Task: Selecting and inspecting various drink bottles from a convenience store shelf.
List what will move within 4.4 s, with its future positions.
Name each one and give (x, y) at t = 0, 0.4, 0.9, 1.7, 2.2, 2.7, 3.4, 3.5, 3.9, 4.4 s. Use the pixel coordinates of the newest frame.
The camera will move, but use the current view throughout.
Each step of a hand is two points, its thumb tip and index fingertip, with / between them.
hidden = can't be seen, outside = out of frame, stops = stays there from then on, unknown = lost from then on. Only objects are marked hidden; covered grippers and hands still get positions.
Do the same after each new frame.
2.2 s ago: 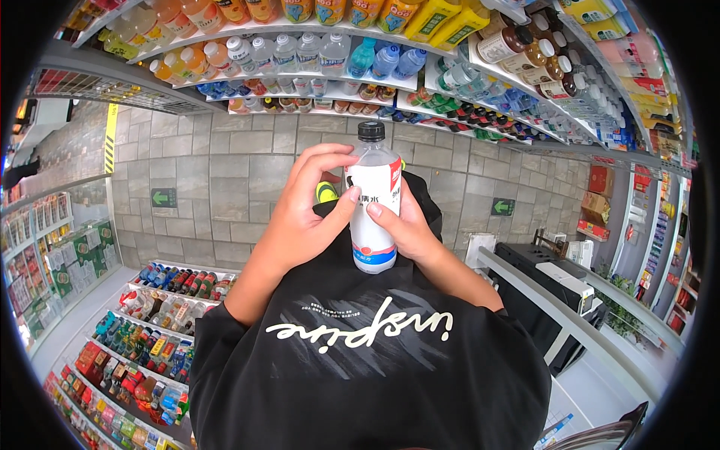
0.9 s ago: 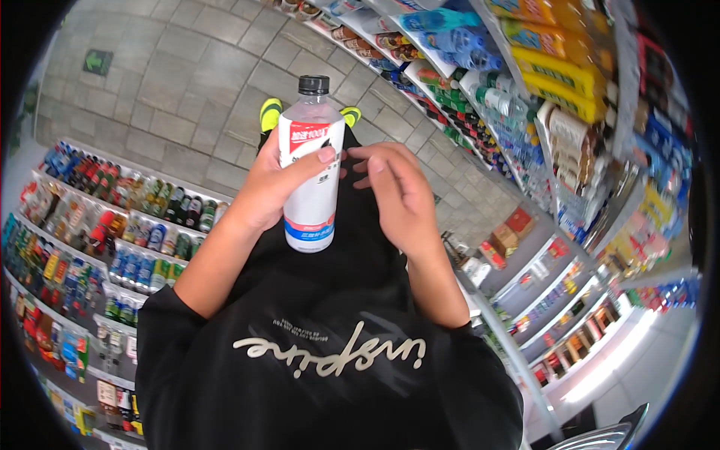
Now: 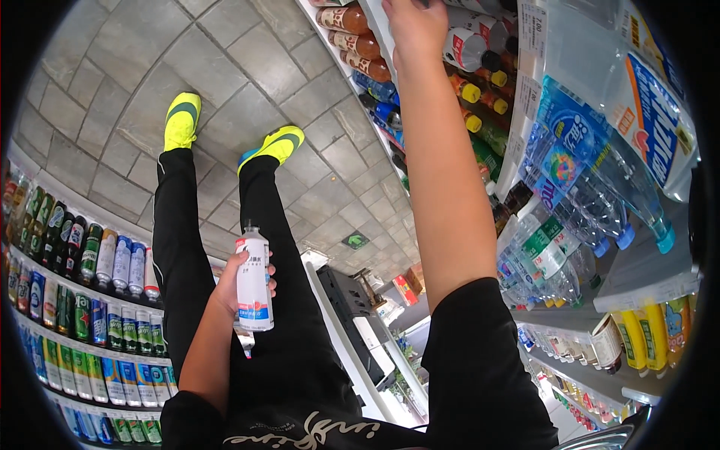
white bottle with pink grapefruit label: (253, 279) (255, 272) (252, 274) (253, 276) (254, 275) (255, 276) (253, 285) (247, 319) hidden hidden
white and blue bottle with coconut label: hidden hidden outside outside outside (432, 6) (398, 79) (371, 155) outside hidden
left hand: (245, 251)/(270, 255) (245, 245)/(272, 249) (244, 249)/(270, 252) (243, 251)/(270, 254) (244, 250)/(271, 253) (247, 250)/(273, 252) (243, 256)/(283, 252) (244, 300)/(287, 284) unknown
right hand: outside outside outside outside outside/(518, 2) (451, 10)/(468, 23) (426, 111)/(449, 122) (418, 192)/(444, 189) outside unknown

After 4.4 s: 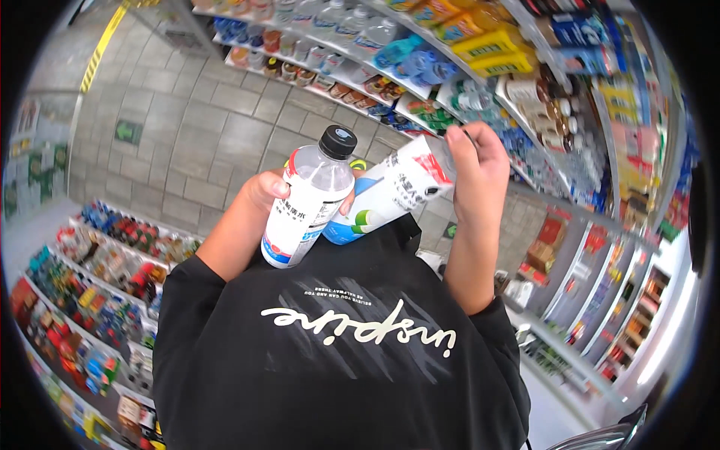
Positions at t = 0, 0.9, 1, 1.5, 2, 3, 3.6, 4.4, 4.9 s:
white bottle with pink grapefruit label: (306, 200) (408, 210) (409, 214) (430, 238) (434, 237) (419, 226) stops
white and blue bottle with coconut label: (394, 187) (448, 227) (451, 232) (466, 252) (468, 251) (454, 240) stops
left hand: (281, 185)/(353, 187) (415, 180)/(429, 191) (418, 174)/(430, 192) (440, 194)/(449, 218) (444, 193)/(452, 217) (429, 178)/(436, 204) stops
right hand: (450, 128)/(456, 139) (480, 196)/(438, 189) (481, 201)/(438, 196) (499, 220)/(458, 218) (497, 220)/(465, 218) (479, 213)/(448, 204) (470, 219)/(453, 200) stops

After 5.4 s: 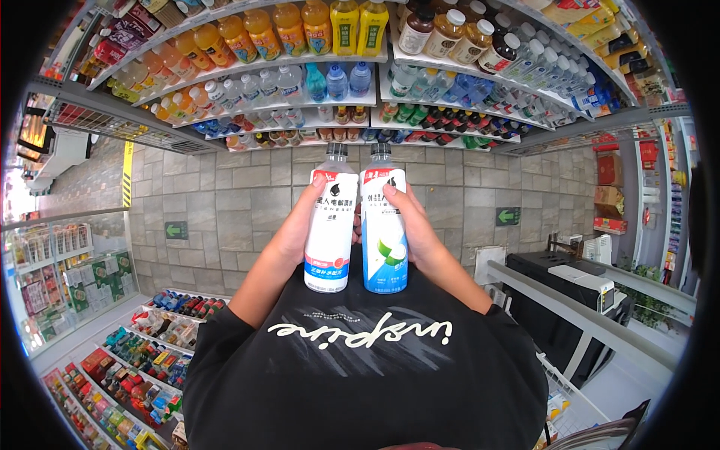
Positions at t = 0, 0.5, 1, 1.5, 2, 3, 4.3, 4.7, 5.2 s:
white bottle with pink grapefruit label: (332, 222) (335, 225) (337, 224) (335, 219) (322, 212) (271, 211) (239, 220) (235, 213) (236, 207)
white and blue bottle with coconut label: (384, 223) (388, 227) (391, 225) (391, 222) (384, 217) (342, 220) (294, 219) (281, 209) (286, 205)
left hand: (314, 174)/(352, 190) (338, 203)/(350, 195) (342, 217)/(352, 197) (341, 217)/(352, 193) (326, 213)/(345, 187) (253, 188)/(295, 190) (219, 208)/(265, 199) (213, 206)/(261, 195) (207, 178)/(253, 177)
right hand: (386, 187)/(375, 177) (392, 194)/(385, 178) (394, 198)/(387, 177) (395, 201)/(388, 175) (390, 203)/(382, 168) (353, 190)/(331, 178) (288, 212)/(293, 177) (266, 203)/(286, 173) (285, 179)/(294, 164)

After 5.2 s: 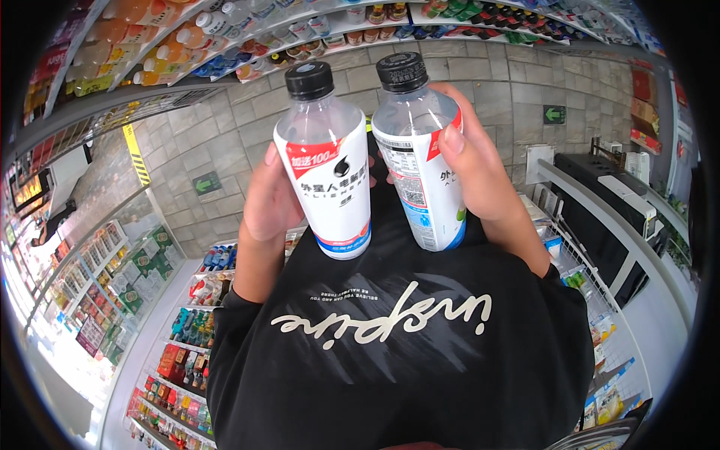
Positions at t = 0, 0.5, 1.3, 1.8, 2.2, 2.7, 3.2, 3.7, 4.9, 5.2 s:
white bottle with pink grapefruit label: (328, 174) (332, 178) (341, 182) (342, 186) (342, 194) (345, 191) (346, 188) (343, 192) (327, 203) (320, 203)
white and blue bottle with coconut label: (423, 164) (430, 163) (432, 169) (433, 173) (431, 176) (432, 175) (433, 175) (430, 178) (414, 187) (405, 188)
left hand: (265, 144)/(337, 119) (294, 182)/(352, 138) (341, 185)/(350, 133) (332, 191)/(320, 122) (353, 205)/(331, 130) (356, 200)/(335, 129) (358, 195)/(337, 125) (352, 198)/(333, 130) (334, 212)/(319, 142) (323, 212)/(307, 140)
right hand: (429, 128)/(408, 93) (446, 122)/(417, 83) unknown

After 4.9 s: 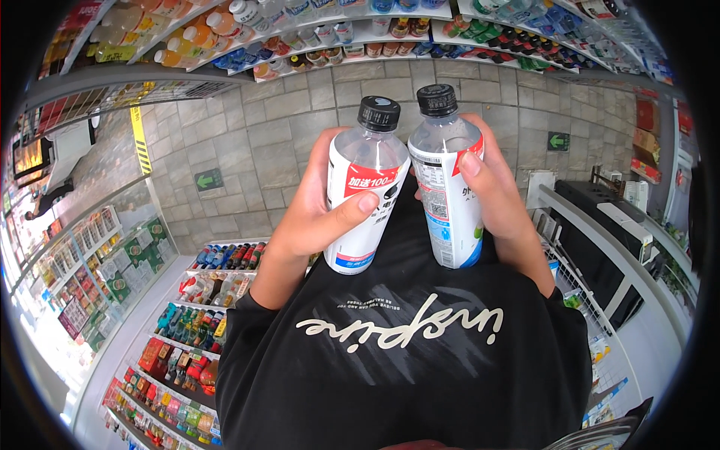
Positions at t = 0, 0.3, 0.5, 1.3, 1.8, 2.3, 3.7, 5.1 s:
white bottle with pink grapefruit label: (363, 191) (355, 191) (347, 190) (325, 186) (346, 194) (399, 180) (355, 158) (310, 168)
white and blue bottle with coconut label: (448, 184) (441, 185) (434, 183) (420, 175) (436, 176) (484, 163) (494, 141) (450, 139)
left hand: (375, 199)/(358, 131) (361, 197)/(345, 128) (353, 197)/(340, 127) (332, 192)/(324, 123) (359, 195)/(343, 133) (420, 183)/(391, 117) (329, 146)/(381, 121) (280, 143)/(322, 140)
right hand: (457, 153)/(443, 120) (443, 155)/(431, 126) (438, 154)/(425, 124) (424, 143)/(417, 105) (444, 145)/(424, 109) (497, 132)/(468, 100) (514, 84)/(475, 88) (452, 83)/(441, 86)

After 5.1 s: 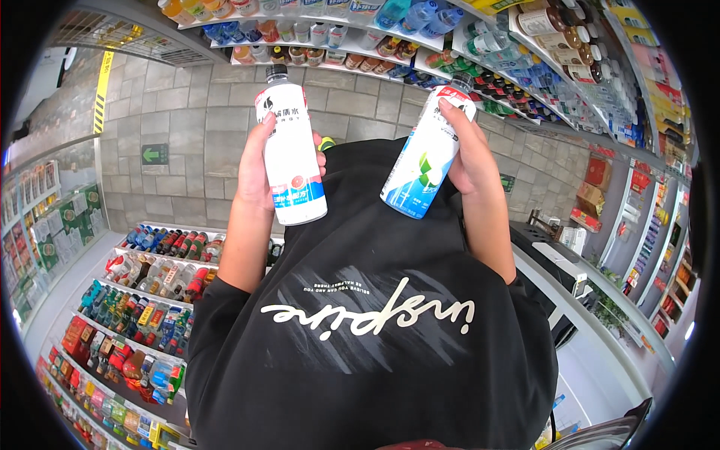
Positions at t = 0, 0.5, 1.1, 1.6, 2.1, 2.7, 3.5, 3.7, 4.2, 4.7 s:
white bottle with pink grapefruit label: (290, 150) (288, 163) (289, 171) (295, 169) (340, 137) (377, 136) stops
white and blue bottle with coconut label: (429, 152) (420, 156) (409, 152) (390, 138) (380, 105) (371, 57) (357, 39) (353, 38) (355, 33) (354, 29)
left hand: (269, 116)/(310, 125) (266, 129)/(303, 136) (268, 138)/(302, 144) (276, 141)/(309, 146) (325, 124)/(346, 127) (368, 129)/(380, 132) stops
right hand: (445, 103)/(432, 104) (430, 108)/(422, 106) (415, 108)/(414, 102) (381, 125)/(403, 103) (377, 110)/(388, 90) (369, 62)/(382, 45) (355, 42)/(362, 27) (351, 38)/(359, 21) (355, 23)/(365, 9) (351, 15)/(356, 3)

